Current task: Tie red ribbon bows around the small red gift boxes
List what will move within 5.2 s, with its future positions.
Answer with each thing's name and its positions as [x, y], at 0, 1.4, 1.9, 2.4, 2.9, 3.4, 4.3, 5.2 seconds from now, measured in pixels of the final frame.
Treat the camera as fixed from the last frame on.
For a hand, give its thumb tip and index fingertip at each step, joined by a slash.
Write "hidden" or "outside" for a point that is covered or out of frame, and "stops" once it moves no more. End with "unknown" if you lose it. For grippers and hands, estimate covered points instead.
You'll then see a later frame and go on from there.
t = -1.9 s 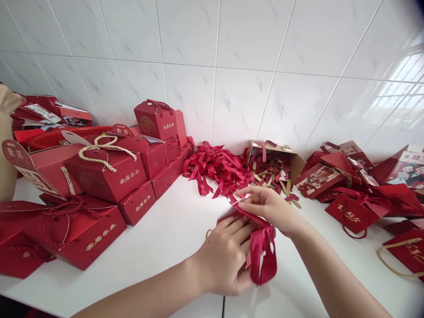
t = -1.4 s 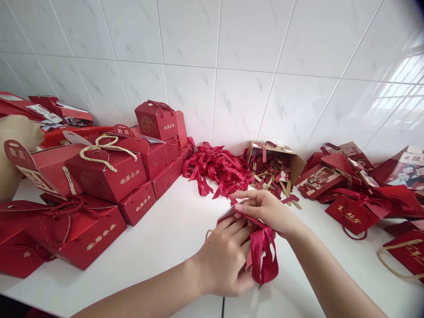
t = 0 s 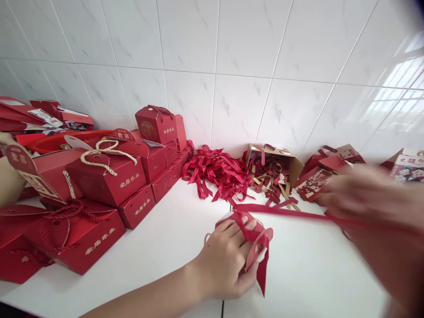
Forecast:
small red gift box with gold rope handle: [241, 237] [231, 233] [231, 233] [234, 234] [240, 251] [248, 247] [255, 245] [253, 251]
red satin ribbon: hidden [204, 198] [229, 206] [235, 212] [243, 223] [251, 223] [269, 219] [256, 217]
left hand: [257, 264]/[266, 244] [159, 112]/[171, 135] [179, 148]/[163, 168] [193, 113]/[172, 154] [218, 146]/[222, 134] [226, 145]/[228, 143] [278, 190]/[275, 187] [196, 196]/[201, 199]

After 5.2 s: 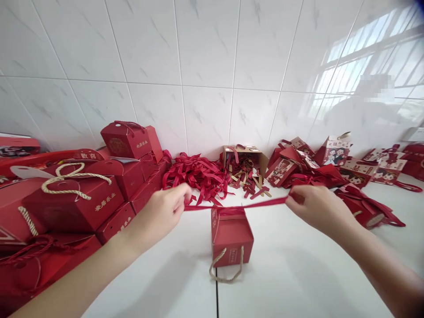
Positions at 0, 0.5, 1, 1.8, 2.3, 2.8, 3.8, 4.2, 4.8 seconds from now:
small red gift box with gold rope handle: [232, 236] [233, 239] [234, 257] [241, 263] [235, 266] [231, 262] [225, 261] [238, 246] [293, 194]
red satin ribbon: [232, 209] [234, 225] [233, 238] [237, 236] [238, 238] [232, 240] [226, 239] [239, 223] [295, 184]
left hand: [179, 202]/[184, 205] [206, 221]/[203, 223] [216, 239]/[198, 244] [231, 237]/[240, 240] [229, 242]/[244, 252] [212, 239]/[212, 244] [200, 217]/[206, 211] [191, 217]/[197, 217] [188, 216]/[196, 221]
right hand: [291, 198]/[298, 209] [267, 210]/[263, 217] [243, 240]/[263, 245] [244, 234]/[240, 242] [240, 246]/[248, 248] [253, 247]/[260, 253] [253, 259]/[250, 244] [247, 269]/[235, 227] [291, 196]/[305, 184]

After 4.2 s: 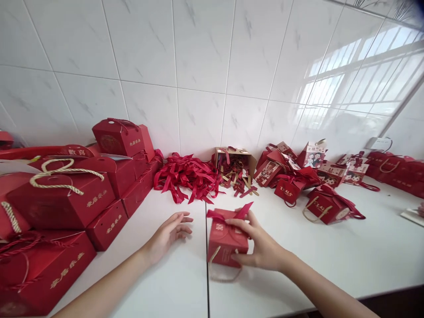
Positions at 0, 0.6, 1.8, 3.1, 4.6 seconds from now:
small red gift box with gold rope handle: [228, 238] [277, 193] [291, 190] [289, 189] [277, 185]
red satin ribbon: [229, 218] [280, 185] [287, 182] stops
small red gift box with red rope handle: [119, 138] [119, 138] [127, 139] [225, 232] [221, 231]
left hand: [184, 215]/[189, 215] [181, 214]/[189, 219] [136, 135]/[105, 117] [207, 252]/[207, 200] [189, 229]/[201, 212]
right hand: [236, 259]/[225, 222] [276, 195]/[287, 185] [268, 196]/[273, 183] [269, 196]/[273, 184] [195, 192]/[186, 194]

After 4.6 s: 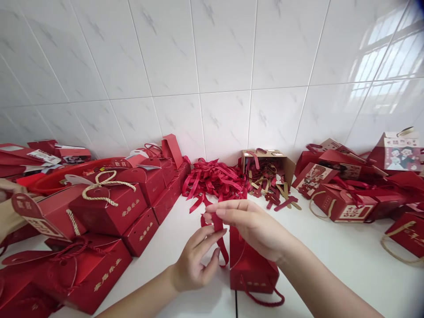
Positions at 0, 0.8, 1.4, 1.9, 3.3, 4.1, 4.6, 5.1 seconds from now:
small red gift box with red rope handle: [253, 263] [253, 263] [253, 263] [253, 263] [254, 254] [249, 257] [249, 254] [249, 252]
red satin ribbon: [219, 234] [246, 191] [264, 181] [374, 204] [298, 229] [312, 272] [300, 264] [290, 257]
left hand: [213, 249]/[226, 231] [212, 231]/[219, 216] [205, 224]/[208, 207] [225, 216]/[228, 210] [258, 240]/[262, 229] [247, 217]/[248, 220] [245, 243]/[239, 230] [230, 229]/[234, 222]
right hand: [216, 213]/[207, 213] [308, 157]/[293, 149] [348, 162]/[351, 152] [397, 150]/[385, 136] [290, 225]/[290, 235] [261, 228]/[251, 220] unknown

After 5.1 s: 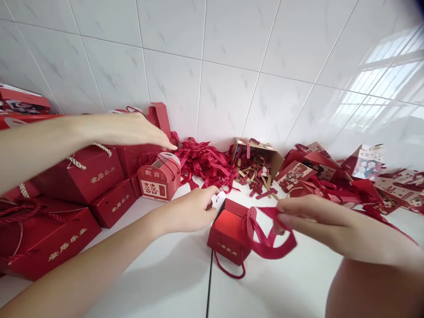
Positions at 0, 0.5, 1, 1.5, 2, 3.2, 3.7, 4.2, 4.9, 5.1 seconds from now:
small red gift box with red rope handle: [232, 232] [233, 239] [231, 238] [233, 238] [235, 235] [235, 239] stops
red satin ribbon: [272, 238] [255, 237] [252, 239] [252, 237] [255, 230] [267, 229] [258, 230] [250, 223] [254, 227] [255, 227]
left hand: [216, 209]/[220, 203] [218, 222]/[224, 207] [229, 208]/[223, 212] [213, 207]/[208, 210] [205, 193]/[206, 195] [199, 201]/[185, 208] [199, 224]/[190, 235] [206, 222]/[215, 215] [233, 221]/[216, 226] [227, 213]/[214, 227]
right hand: [277, 221]/[282, 232] [238, 212]/[253, 223] [232, 214]/[245, 227] [228, 213]/[247, 224] [253, 198]/[260, 208] [273, 226]/[282, 242] [268, 234]/[272, 247] [260, 241]/[260, 245] [272, 240]/[278, 247] [273, 242]/[281, 249]

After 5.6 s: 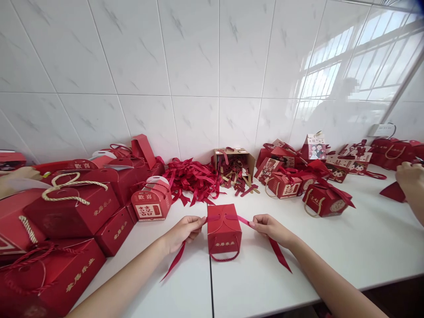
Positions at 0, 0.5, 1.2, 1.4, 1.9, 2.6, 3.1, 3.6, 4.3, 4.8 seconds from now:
small red gift box with red rope handle: [224, 230] [224, 229] [224, 229] [224, 229] [222, 229] [222, 234] [205, 234] [211, 239] [210, 239] [211, 235]
red satin ribbon: [235, 218] [234, 217] [231, 215] [230, 214] [225, 209] [225, 196] [221, 192] [221, 183] [220, 184] [214, 196]
left hand: [208, 216]/[199, 228] [202, 219]/[190, 231] [196, 229]/[196, 238] [201, 256]/[206, 247] [187, 191]/[191, 194] [207, 155]/[207, 155] [204, 145]/[207, 147] [215, 159]/[205, 142] [208, 166]/[209, 157] [167, 194]/[178, 182]
right hand: [250, 222]/[261, 230] [252, 220]/[266, 228] [259, 209]/[258, 222] [242, 234]/[238, 242] [256, 194]/[255, 197] [222, 166]/[225, 171] [229, 146]/[228, 151] [217, 161]/[218, 162] [224, 176]/[210, 176] [265, 188]/[262, 191]

